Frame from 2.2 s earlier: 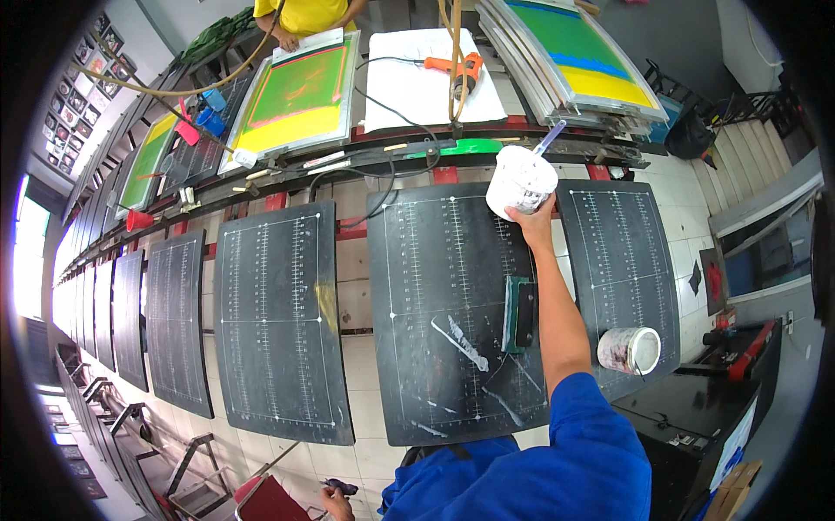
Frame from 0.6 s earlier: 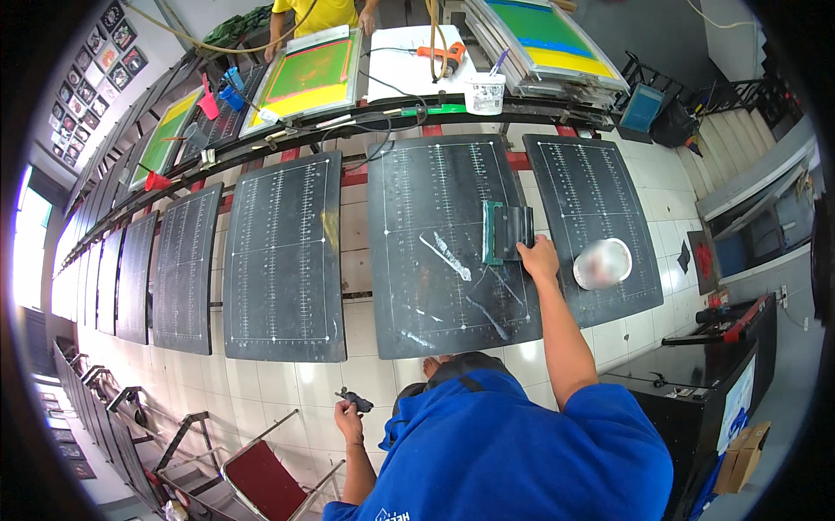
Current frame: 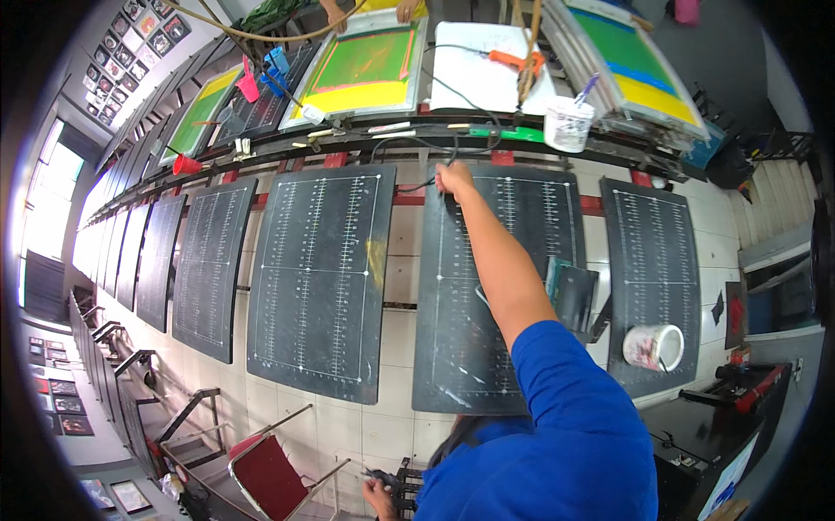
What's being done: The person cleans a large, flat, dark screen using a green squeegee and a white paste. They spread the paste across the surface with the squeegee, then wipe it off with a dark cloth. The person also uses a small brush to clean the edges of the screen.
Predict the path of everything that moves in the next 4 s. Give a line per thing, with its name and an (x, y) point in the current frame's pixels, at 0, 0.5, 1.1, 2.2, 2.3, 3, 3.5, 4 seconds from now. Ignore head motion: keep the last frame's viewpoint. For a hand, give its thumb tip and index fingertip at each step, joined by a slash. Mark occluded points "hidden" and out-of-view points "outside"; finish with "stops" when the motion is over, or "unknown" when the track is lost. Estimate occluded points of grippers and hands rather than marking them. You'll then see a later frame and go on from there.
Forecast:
dark gray cloth: (381, 478) (387, 484) (384, 418) (542, 358) (572, 349) (616, 344) (449, 380) (394, 408)
long narrow black spatula: hidden (466, 146) (611, 373) (679, 353) (678, 353) (655, 345) (512, 230) (502, 283)
black power cable: (453, 156) (468, 136) stops
left hand: (377, 478)/(374, 479) (387, 487)/(383, 487) (382, 421)/(380, 421) (528, 364)/(525, 358) (563, 355)/(560, 351) (603, 342)/(605, 337) (438, 391)/(437, 384) (387, 417)/(385, 410)
right hand: (436, 166)/(444, 167) (465, 142)/(461, 145) (612, 372)/(610, 366) (704, 360)/(697, 356) (705, 364)/(697, 360) (693, 356)/(686, 352) (527, 254)/(526, 240) (521, 309)/(521, 295)

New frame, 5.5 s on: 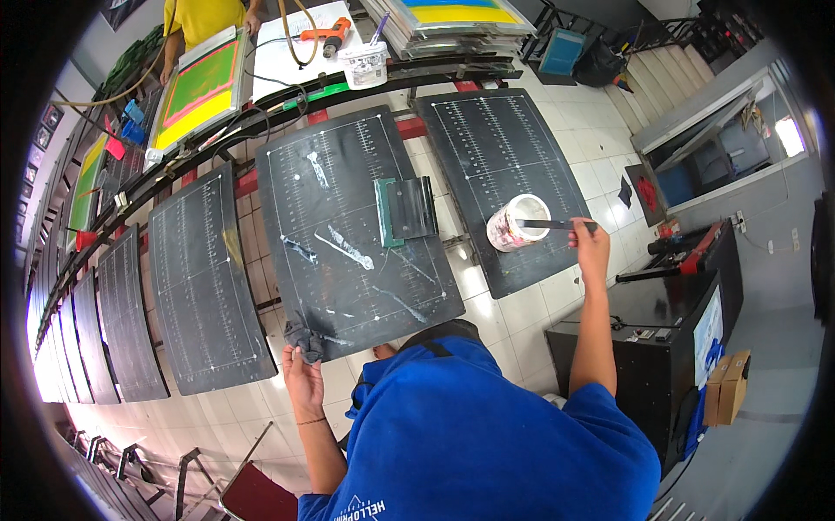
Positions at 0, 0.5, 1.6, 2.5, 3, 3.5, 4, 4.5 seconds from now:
dark gray cloth: (304, 339) (359, 290) (337, 307) (290, 372) (298, 358) (305, 339) (313, 313) (351, 299)
long narrow black spatula: (555, 224) (562, 233) (311, 187) (403, 286) (516, 270) (541, 222) (551, 234) (555, 236)
left hand: (296, 348)/(293, 343) (349, 297)/(348, 291) (334, 315)/(330, 314) (286, 381)/(283, 376) (292, 368)/(290, 365) (295, 347)/(294, 344) (303, 323)/(302, 318) (341, 304)/(339, 298)
right hand: (578, 222)/(572, 222) (592, 253)/(587, 253) (342, 198)/(338, 188) (451, 282)/(452, 282) (520, 290)/(519, 281) (548, 220)/(550, 216) (594, 250)/(587, 249) (585, 258)/(579, 256)

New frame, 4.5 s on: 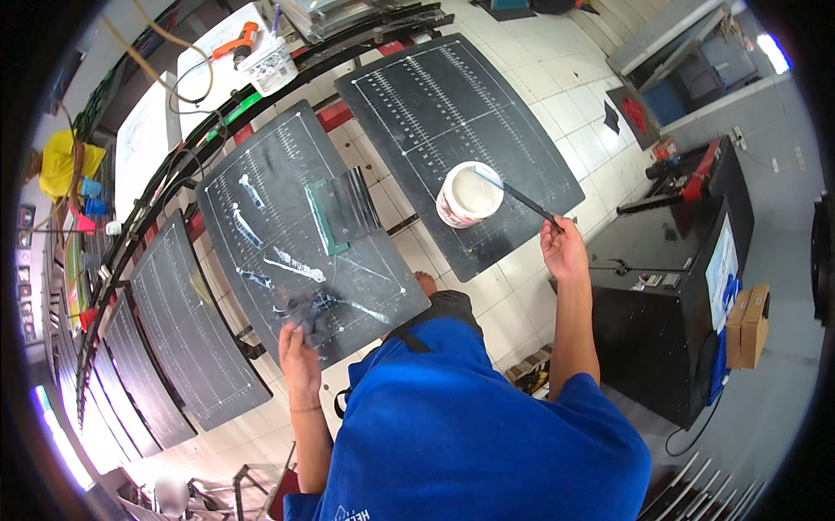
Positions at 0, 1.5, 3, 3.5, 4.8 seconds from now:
white paste jar with red label: (468, 194) (468, 194) (468, 194) (468, 194) (667, 236)
dark gray cloth: (307, 320) (277, 387) (289, 391) (279, 368) (289, 292)
long narrow black spatula: (518, 197) (257, 281) (395, 317) (515, 187) (679, 254)
left hand: (298, 329)/(295, 323) (277, 398)/(272, 392) (287, 402)/(284, 397) (275, 379)/(271, 375) (279, 303)/(279, 292)
right hand: (558, 216)/(551, 215) (285, 294)/(276, 284) (436, 319)/(437, 322) (547, 185)/(557, 179) (626, 236)/(663, 248)

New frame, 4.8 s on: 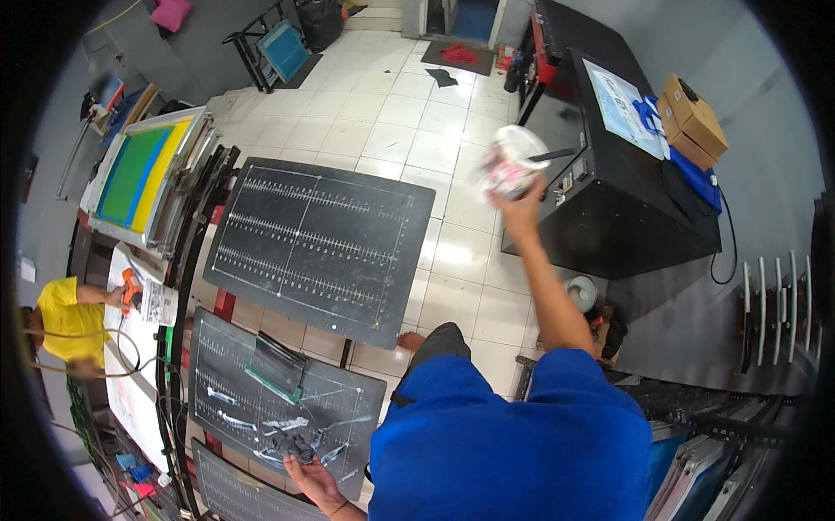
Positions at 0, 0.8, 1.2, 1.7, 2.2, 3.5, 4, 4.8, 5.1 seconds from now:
white paste jar with red label: (511, 163) (625, 159) (623, 167) stops
green squeegee with black handle: (277, 366) (277, 366) (277, 366) (251, 405) (326, 455) (276, 450) (306, 471) (286, 428) (209, 432)
dark gray cloth: (292, 447) (270, 461) (320, 494) (374, 519) (381, 517) (417, 487) (461, 476) (466, 473) (448, 489)
left hand: (291, 459)/(287, 451) (270, 471)/(269, 468) (326, 502)/(323, 501) outside outside (420, 491)/(420, 492) (460, 478)/(459, 479) (466, 474)/(466, 476) (448, 492)/(447, 494)
right hand: (487, 193)/(533, 165) (614, 166)/(640, 183) (292, 356)/(290, 326) (263, 395)/(253, 384) (350, 449)/(324, 456) (292, 440)/(272, 445) (315, 461)/(301, 465) (300, 414)/(279, 418) (207, 407)/(203, 416)

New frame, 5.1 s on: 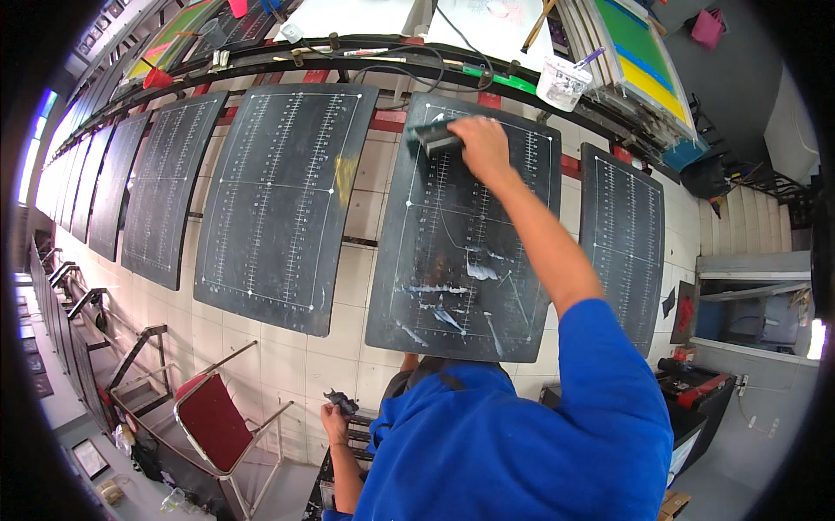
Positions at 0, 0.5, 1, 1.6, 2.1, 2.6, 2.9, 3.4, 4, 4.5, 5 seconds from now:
green squeegee with black handle: (434, 134) (497, 230) (486, 304) (508, 195) (488, 138) (524, 168) (519, 253) (467, 308) (434, 287) (417, 304) (398, 326)
dark gray cloth: (342, 402) (350, 386) (350, 363) (343, 392) (339, 384) (329, 372) (318, 357) (315, 343) (312, 353) (309, 359) (309, 369)
left hand: (338, 403)/(335, 402) (345, 386)/(343, 383) (346, 362)/(344, 360) (338, 391)/(336, 389) (335, 384)/(332, 382) (325, 374)/(322, 372) (314, 357)/(312, 355) (311, 341)/(311, 339) (307, 351)/(307, 349) (306, 359)/(305, 358) (306, 368)/(305, 366)
right hand: (469, 138)/(453, 127) (519, 250)/(510, 227) (495, 332)/(493, 304) (524, 208)/(520, 193) (513, 137)/(498, 131) (542, 184)/(536, 164) (532, 277)/(534, 254) (477, 333)/(486, 316) (440, 316)/(451, 312) (426, 332)/(438, 324) (416, 351)/(419, 329)

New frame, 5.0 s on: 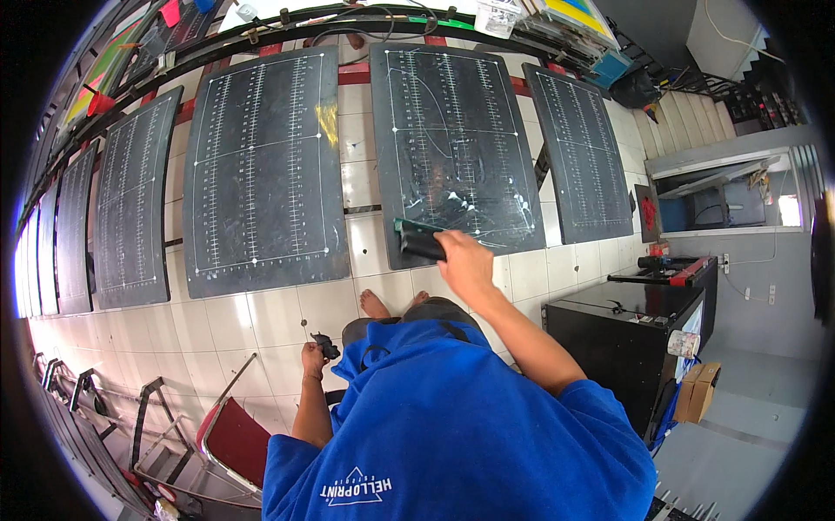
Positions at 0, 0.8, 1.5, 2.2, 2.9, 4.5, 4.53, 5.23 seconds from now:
green squeegee with black handle: (420, 240) (432, 196) (433, 194) (474, 117) (460, 130) (402, 88) stops
dark gray cloth: (325, 345) (320, 345) (323, 361) (381, 375) (401, 377) (406, 382) (405, 382) (390, 389)
left hand: (321, 345)/(319, 343) (316, 345)/(314, 343) (320, 362)/(317, 361) (379, 379)/(375, 379) (400, 379)/(397, 380) (406, 386)/(402, 387) (404, 387)/(400, 388) (391, 394)/(387, 395)
right hand: (444, 259)/(442, 235) (455, 215)/(445, 190) (455, 211)/(445, 189) (494, 128)/(489, 116) (482, 131)/(472, 123) (427, 92)/(419, 84) (427, 101)/(419, 92) (421, 95)/(414, 83)

